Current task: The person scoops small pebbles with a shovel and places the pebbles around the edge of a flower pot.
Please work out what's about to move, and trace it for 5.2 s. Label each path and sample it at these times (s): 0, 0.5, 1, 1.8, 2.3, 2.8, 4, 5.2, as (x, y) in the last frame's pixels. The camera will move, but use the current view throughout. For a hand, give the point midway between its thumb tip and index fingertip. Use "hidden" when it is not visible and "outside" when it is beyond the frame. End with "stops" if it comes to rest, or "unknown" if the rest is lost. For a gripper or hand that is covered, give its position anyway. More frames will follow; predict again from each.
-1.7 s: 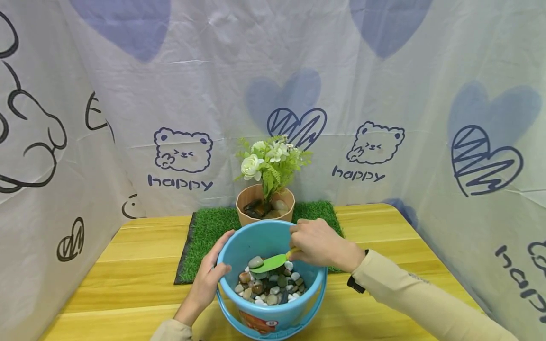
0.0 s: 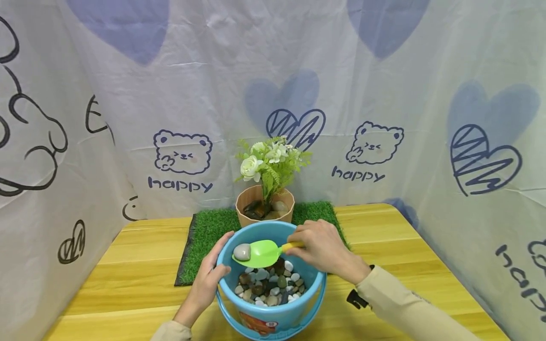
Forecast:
green toy shovel with yellow handle: (276, 251) (278, 248) (287, 240) (294, 215) (295, 212) (295, 212) (307, 213) (325, 226)
smooth light gray pebble: (242, 252) (242, 246) (253, 235) (272, 205) hidden hidden (280, 208) (280, 208)
right hand: (284, 245) (284, 243) (293, 236) (298, 217) (298, 214) (299, 213) (310, 215) (328, 231)

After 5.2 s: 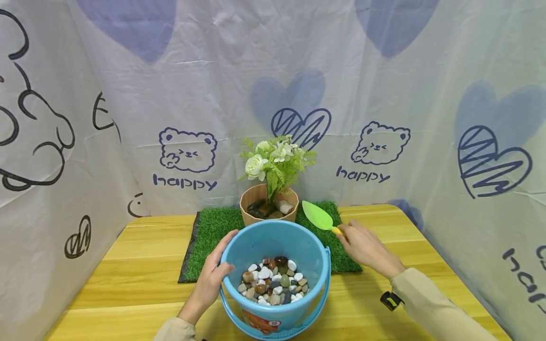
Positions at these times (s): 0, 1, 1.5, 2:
green toy shovel with yellow handle: (329, 226) (347, 261) (348, 267) (346, 272)
right hand: (332, 232) (347, 260) (344, 272) (342, 280)

